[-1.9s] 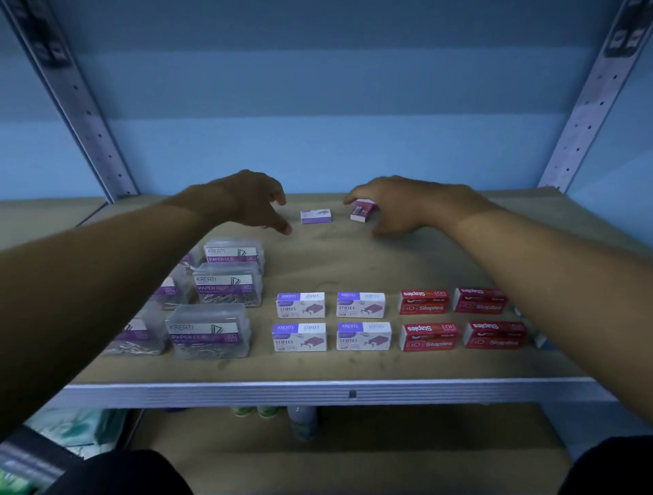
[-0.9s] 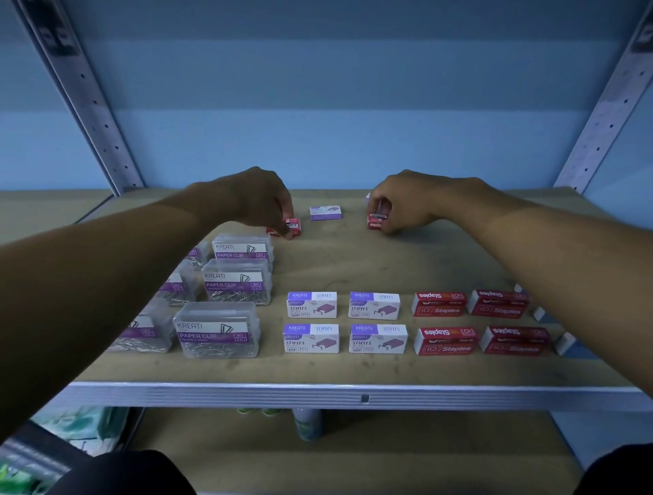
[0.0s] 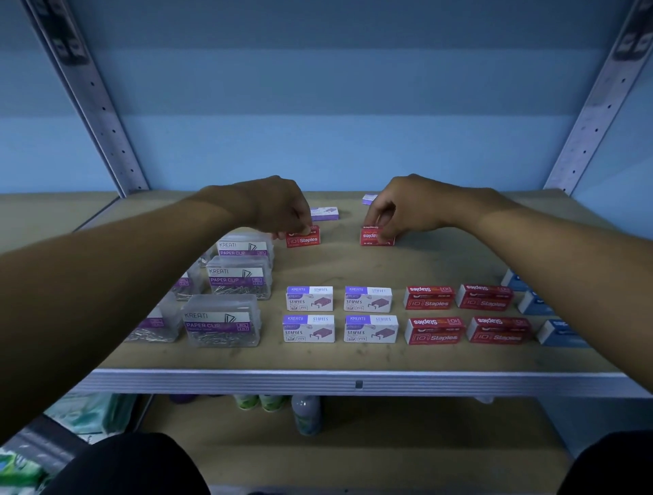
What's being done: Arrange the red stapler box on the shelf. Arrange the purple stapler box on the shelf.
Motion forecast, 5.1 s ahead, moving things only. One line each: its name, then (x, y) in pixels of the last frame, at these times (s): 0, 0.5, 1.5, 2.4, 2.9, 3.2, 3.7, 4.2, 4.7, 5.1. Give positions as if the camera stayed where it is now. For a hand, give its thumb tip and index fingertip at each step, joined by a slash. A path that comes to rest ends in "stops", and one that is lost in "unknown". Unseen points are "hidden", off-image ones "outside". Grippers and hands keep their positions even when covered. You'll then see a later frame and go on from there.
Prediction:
red staples box: (303, 237) (313, 242) (344, 246) (420, 271) stops
red staples box: (377, 237) (367, 227) (394, 242) (472, 272) stops
left hand: (304, 225)/(308, 233) (310, 231)/(315, 241) (345, 234)/(354, 235) (430, 263)/(431, 259) (413, 240)/(408, 233) (369, 222)/(366, 204) (334, 212)/(325, 199) (328, 220)/(325, 206) (327, 228)/(323, 210) (328, 227)/(326, 213)
right hand: (380, 238)/(367, 230) (370, 229)/(351, 209) (397, 231)/(380, 233) (472, 270)/(454, 262) (442, 239)/(435, 241) (410, 229)/(399, 216) (389, 214)/(376, 192) (375, 207)/(377, 202) (387, 221)/(378, 200) (384, 218)/(375, 200)

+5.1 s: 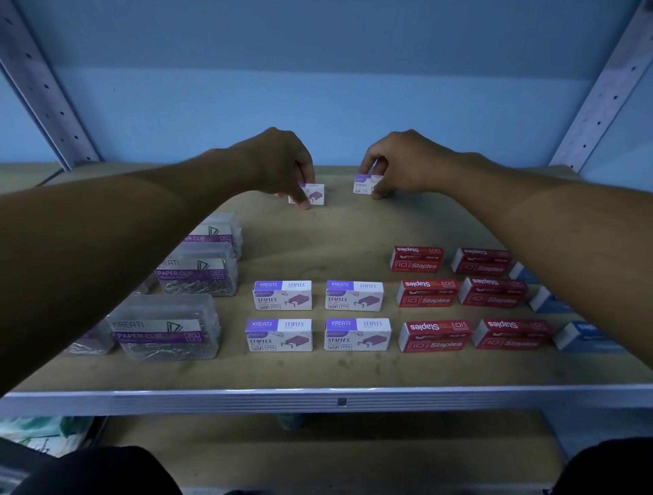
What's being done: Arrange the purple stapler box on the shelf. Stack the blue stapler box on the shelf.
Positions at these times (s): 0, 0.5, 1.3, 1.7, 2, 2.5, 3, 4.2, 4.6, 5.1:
purple and white staples box: (309, 194) (302, 199) (294, 254) (292, 260) stops
purple and white staples box: (367, 185) (357, 188) (354, 254) (351, 259) stops
blue staples box: (584, 337) (584, 337) (584, 337) (584, 337) (584, 337) (584, 337) (600, 336) stops
blue staples box: (651, 337) (651, 337) (651, 337) (651, 337) (651, 337) (651, 337) outside outside stops
blue staples box: (546, 300) (546, 300) (546, 300) (546, 300) (546, 300) (546, 300) (546, 300) (575, 298) (555, 291) (571, 295)
blue staples box: (624, 300) (624, 300) (624, 300) (624, 300) (624, 300) (624, 300) (624, 300) (643, 303) (625, 299) (627, 300)
left hand: (310, 207)/(308, 190) (308, 204)/(302, 193) (303, 257)/(298, 240) (300, 267)/(297, 249) (364, 229)/(363, 206) (583, 300)/(574, 281) (626, 356)/(645, 321) (642, 309)/(646, 286) (598, 305)/(614, 279) (594, 299)/(619, 281)
right hand: (375, 197)/(364, 176) (359, 187)/(354, 181) (349, 255)/(344, 242) (348, 262)/(343, 248) (383, 219)/(374, 219) outside outside outside outside/(637, 279) outside/(638, 280)

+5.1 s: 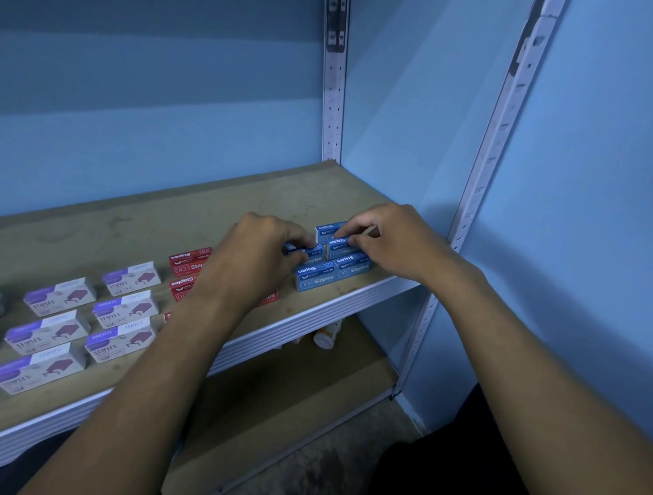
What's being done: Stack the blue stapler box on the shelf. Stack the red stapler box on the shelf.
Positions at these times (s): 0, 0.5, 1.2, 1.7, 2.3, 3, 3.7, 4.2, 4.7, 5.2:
blue staples box: (309, 254) (315, 259) (314, 264) stops
blue staples box: (294, 240) (294, 240) (294, 240) (294, 240) (298, 241) (310, 249) (315, 257) (316, 256) hidden hidden
blue staples box: (330, 232) (330, 232) (330, 232) (330, 232) (331, 233) (340, 242) (341, 249) (346, 248) hidden hidden
left hand: (305, 253)/(316, 237) (306, 260)/(320, 246) (326, 274)/(326, 249) (324, 249)/(314, 231) (292, 241)/(310, 227) (304, 249)/(325, 232) (312, 246)/(325, 242) (334, 282)/(329, 231) (314, 252)/(312, 229) (219, 263)/(226, 251)
right hand: (349, 236)/(334, 233) (352, 241)/(336, 242) (350, 267)/(331, 249) (337, 236)/(333, 223) (342, 230)/(320, 223) (352, 235)/(326, 235) (346, 238)/(326, 243) (349, 272)/(327, 251) (324, 258)/(314, 228) (264, 255)/(250, 247)

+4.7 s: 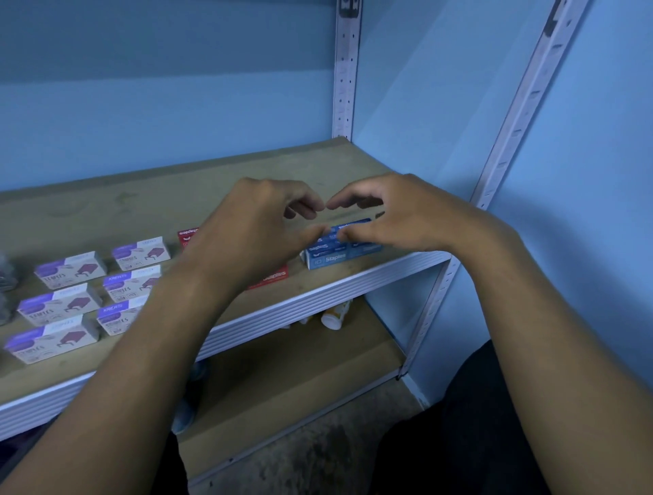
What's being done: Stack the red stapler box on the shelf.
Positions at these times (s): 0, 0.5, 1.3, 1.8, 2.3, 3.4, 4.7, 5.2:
red staples box: (188, 237) (188, 237) hidden hidden hidden hidden (211, 237) (211, 240)
red staples box: (197, 263) (197, 263) (203, 262) (206, 267) (211, 275) (219, 270) stops
red staples box: hidden (258, 248) (252, 249) (254, 253) (257, 262) stops
red staples box: (186, 294) (186, 294) (186, 294) (186, 294) (186, 294) (210, 292) (219, 289) (219, 289)
left hand: (327, 228)/(325, 204) (229, 237)/(237, 226) (211, 254)/(227, 240) (215, 258)/(230, 245) (218, 263)/(235, 254) (239, 288)/(239, 239) (204, 229)/(222, 219) (197, 238)/(215, 212)
right hand: (338, 235)/(327, 204) (275, 231)/(261, 222) (257, 243)/(237, 239) (255, 248)/(234, 244) (255, 245)/(236, 254) (262, 275)/(241, 258) (256, 222)/(233, 218) (254, 222)/(233, 221)

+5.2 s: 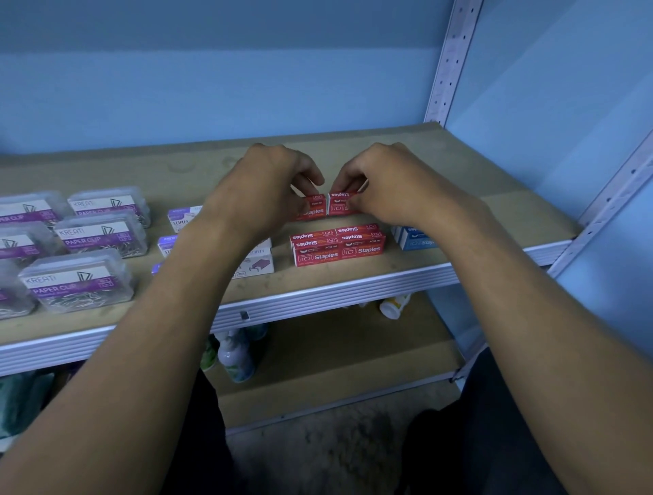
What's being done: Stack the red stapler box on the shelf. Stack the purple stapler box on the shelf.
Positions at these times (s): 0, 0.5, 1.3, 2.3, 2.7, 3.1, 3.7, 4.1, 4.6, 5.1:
red staples box: (311, 207) (311, 219) (316, 230) (308, 232) (308, 232) hidden hidden hidden hidden hidden
red staples box: (342, 204) (344, 215) (346, 227) (339, 227) hidden hidden hidden hidden hidden hidden
purple and white staples box: (167, 244) (167, 244) (167, 244) (167, 244) (167, 244) (167, 251) (159, 247) (165, 254) (172, 262) (177, 258)
purple and white staples box: hidden hidden hidden hidden (239, 239) (235, 239) (232, 236) (228, 244) (226, 251) (230, 249)
purple and white staples box: (165, 277) (165, 277) (165, 277) (165, 277) (165, 277) (165, 277) (165, 277) (165, 277) (165, 277) (178, 277)
left hand: (299, 204)/(318, 181) (301, 214)/(319, 196) (325, 218)/(332, 204) (326, 220)/(322, 174) (227, 220)/(232, 202) (189, 247)/(207, 230) (176, 239)/(193, 222) (179, 245)/(199, 230) (174, 245)/(206, 244) (203, 280)/(213, 230)
right hand: (352, 195)/(332, 193) (352, 205)/(330, 203) (357, 211)/(325, 217) (330, 220)/(313, 181) (278, 197)/(250, 185) (249, 232)/(224, 227) (238, 231)/(216, 223) (243, 235)/(215, 235) (245, 234)/(216, 249) (244, 270)/(226, 253)

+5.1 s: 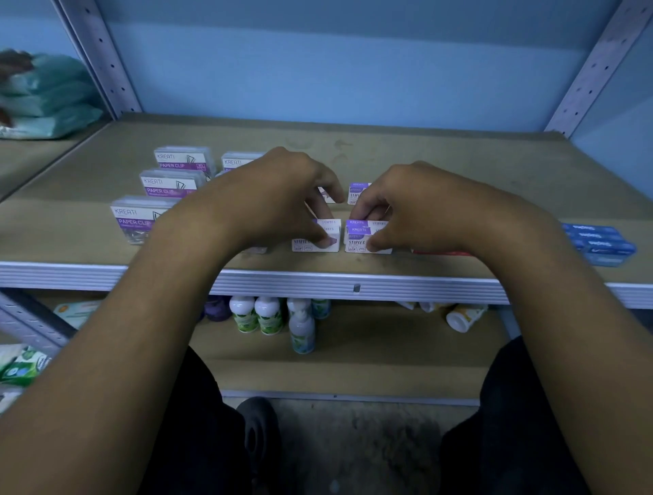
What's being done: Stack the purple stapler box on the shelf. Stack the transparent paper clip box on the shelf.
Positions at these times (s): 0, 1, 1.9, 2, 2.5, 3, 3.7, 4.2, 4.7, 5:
purple and white staples box: (325, 194) (325, 194) (326, 191) (327, 191) (328, 198) (329, 209) (329, 213) (330, 216) (318, 215) (318, 215)
purple and white staples box: (358, 192) (358, 192) (363, 193) (362, 194) (360, 198) (359, 209) (355, 217) (359, 216) stops
left hand: (332, 247)/(345, 203) (344, 249)/(347, 205) (320, 185)/(338, 176) (312, 179)/(338, 179) (316, 186)/(340, 169) (318, 197)/(344, 179) (332, 204)/(350, 185) (342, 247)/(354, 177) (312, 194)/(315, 145) (237, 169)/(231, 134)
right hand: (365, 246)/(349, 228) (354, 242)/(351, 226) (363, 194)/(343, 185) (369, 191)/(342, 185) (365, 194)/(347, 189) (366, 206)/(346, 201) (356, 212)/(339, 208) (356, 251)/(345, 205) (325, 204)/(319, 175) (282, 191)/(274, 167)

